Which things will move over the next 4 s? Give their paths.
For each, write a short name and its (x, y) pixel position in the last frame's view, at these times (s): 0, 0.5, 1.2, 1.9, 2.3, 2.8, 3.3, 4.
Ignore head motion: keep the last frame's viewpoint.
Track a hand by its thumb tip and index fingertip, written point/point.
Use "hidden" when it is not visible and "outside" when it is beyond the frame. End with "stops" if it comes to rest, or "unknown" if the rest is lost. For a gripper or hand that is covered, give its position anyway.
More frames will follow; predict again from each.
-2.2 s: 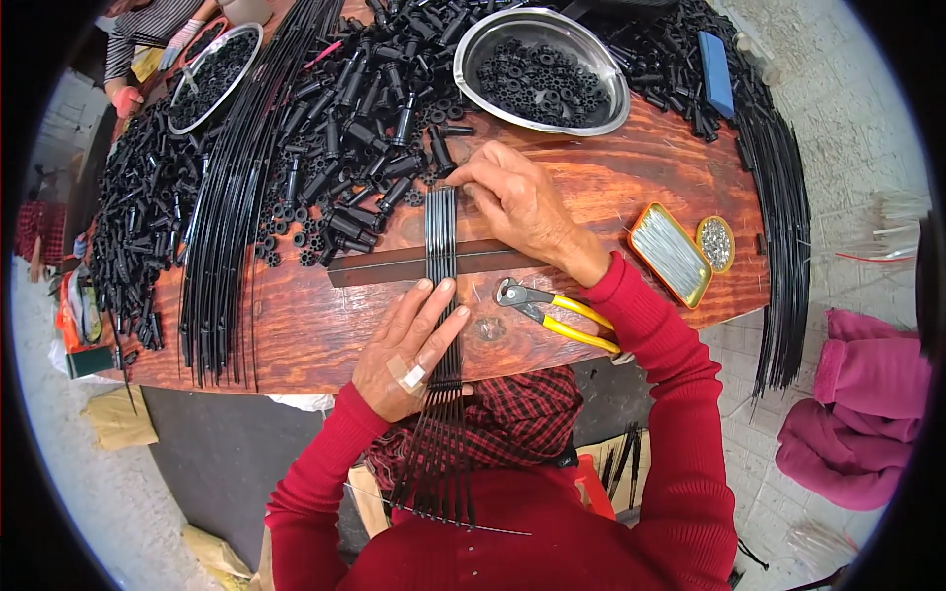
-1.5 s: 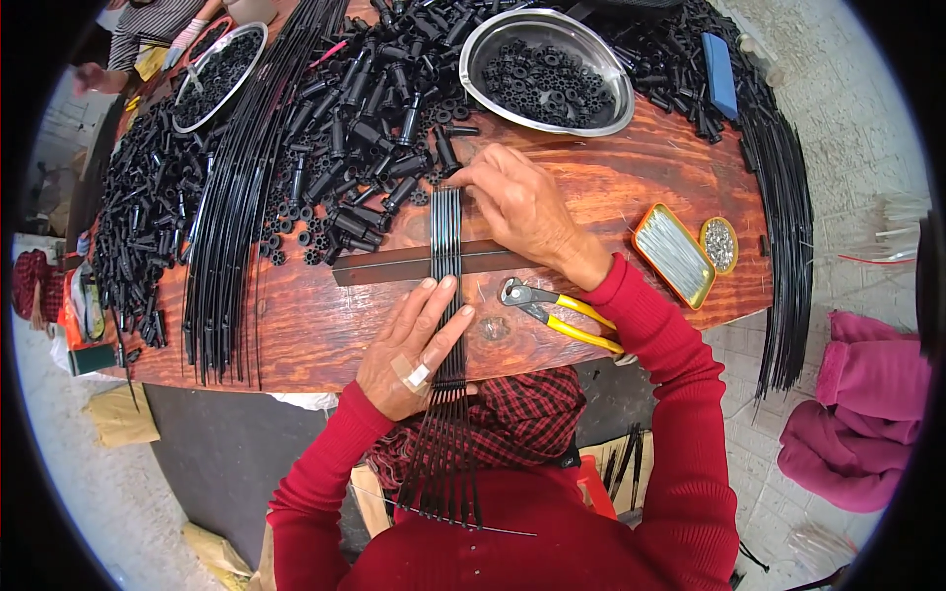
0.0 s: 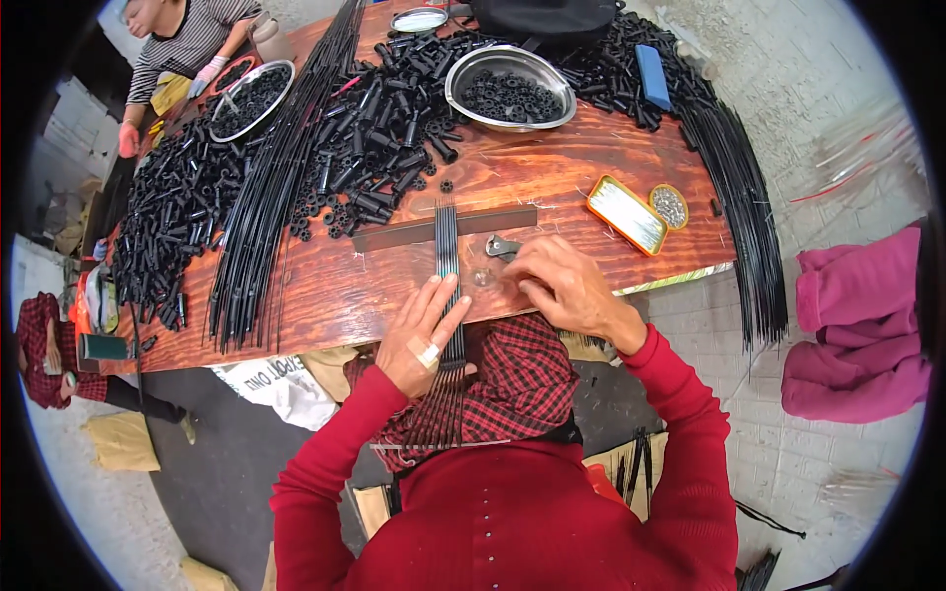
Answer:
bundle of black umbrella ribs: (449, 332) (450, 340) (449, 338) (452, 346) (455, 353) (457, 355) (457, 356) hidden
yellow-handled cutting pliers: (510, 251) (529, 258) stops
thin metal wire: hidden hidden (609, 198) (496, 193) (460, 207) (460, 206) (460, 207) (455, 214)
right hand: (528, 286)/(516, 271) (543, 279)/(541, 257) (610, 202)/(615, 198) (515, 197)/(504, 189) (477, 205)/(462, 204) (477, 205)/(462, 205) (471, 203)/(463, 202) (467, 205)/(465, 203)

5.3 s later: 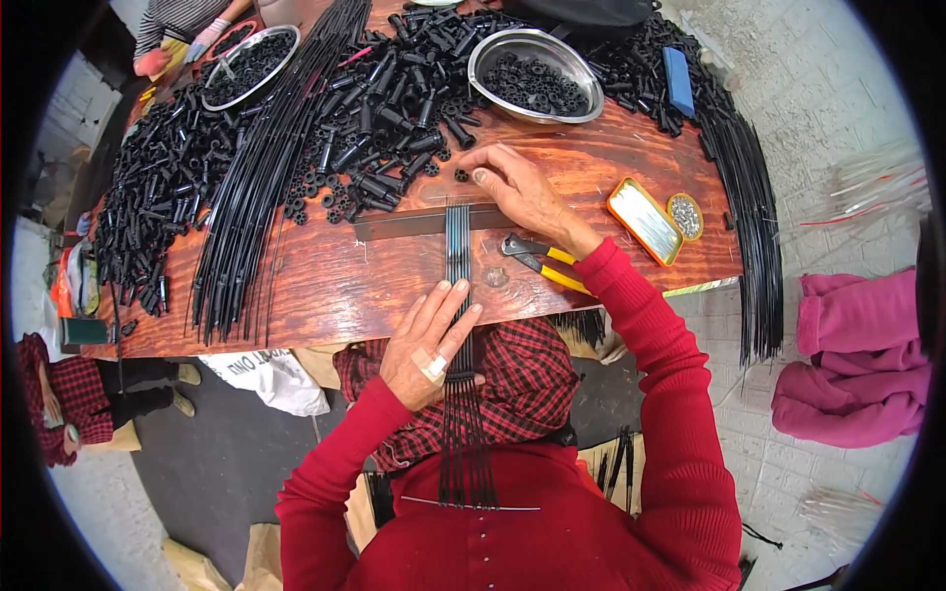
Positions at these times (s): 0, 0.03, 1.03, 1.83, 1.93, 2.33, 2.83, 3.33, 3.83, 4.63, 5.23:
bundle of black umbrella ribs: (460, 358) (459, 357) (461, 339) (459, 316) (459, 317) (460, 322) (462, 321) (465, 319) (466, 316) (473, 326) (610, 346)
yellow-handled cutting pliers: (545, 260) (545, 260) (545, 260) (545, 283) (562, 283) (615, 265) (661, 417) stops
left hand: (482, 375)/(477, 307) (482, 376)/(477, 307) (481, 369)/(478, 306) (476, 359)/(481, 296) (474, 358)/(480, 297) (477, 362)/(480, 298) (465, 343)/(482, 296) (455, 359)/(486, 306) (454, 299)/(492, 268) (459, 233)/(488, 206) (439, 299)/(462, 283)
right hand: (475, 178)/(459, 168) (479, 180)/(466, 169) (496, 204)/(494, 190) (549, 277)/(547, 247) (563, 278)/(564, 250) (600, 259)/(609, 233) (474, 389)/(439, 375) (469, 395)/(460, 386) (470, 389)/(461, 381) (476, 407)/(468, 398) (632, 433)/(624, 414)

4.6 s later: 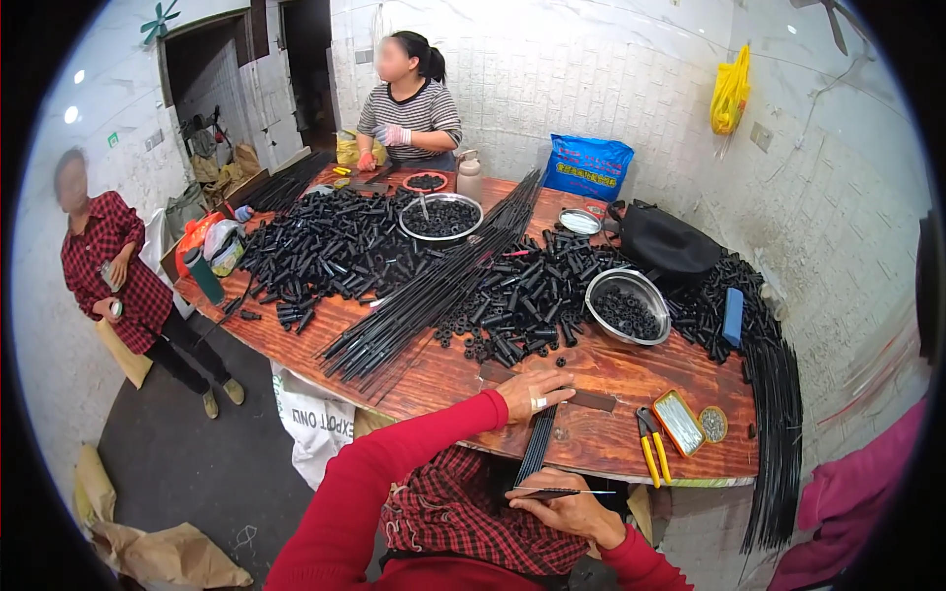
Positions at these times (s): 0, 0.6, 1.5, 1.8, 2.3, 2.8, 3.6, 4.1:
bundle of black umbrella ribs: (532, 461) (625, 472) (591, 453) (589, 452) (585, 454) (585, 448) (574, 428) (504, 533)
left hand: (543, 403)/(571, 390) (517, 434)/(538, 428) (487, 550)/(522, 549) (506, 553)/(519, 551) (508, 547)/(515, 547) (502, 547)/(510, 547) (484, 525)/(491, 527) (459, 545)/(464, 544)
right hand: (516, 505)/(513, 498) (626, 479)/(623, 471) (609, 412)/(601, 415) (609, 406)/(599, 410) (602, 408)/(595, 413) (596, 410)/(588, 412) (590, 468)/(592, 471) (506, 540)/(517, 525)

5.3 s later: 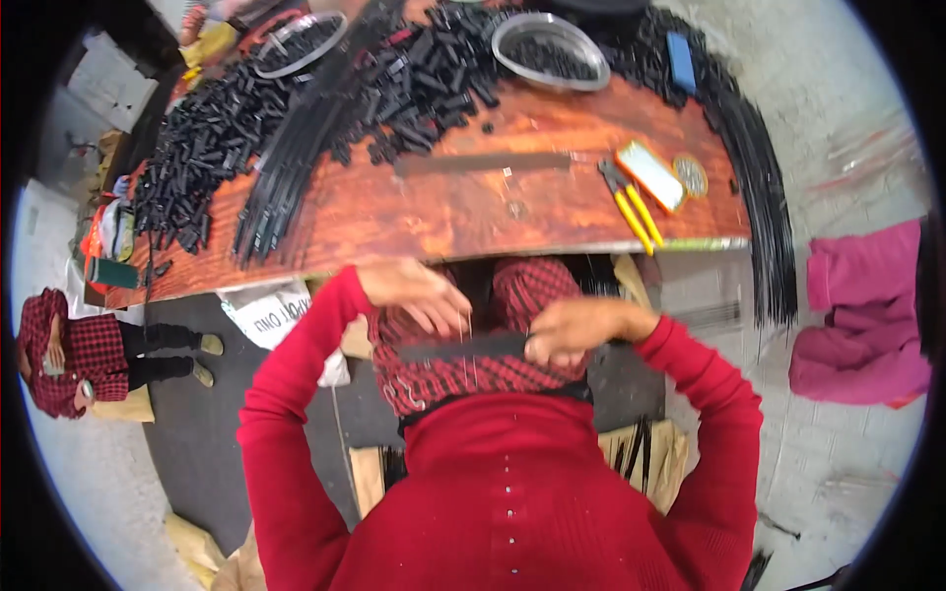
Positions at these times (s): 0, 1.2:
bundle of black umbrella ribs: (532, 343) (551, 226)
left hand: (447, 289)/(464, 311) (469, 288)/(483, 281)
right hand: (531, 349)/(546, 363) (581, 93)/(534, 113)

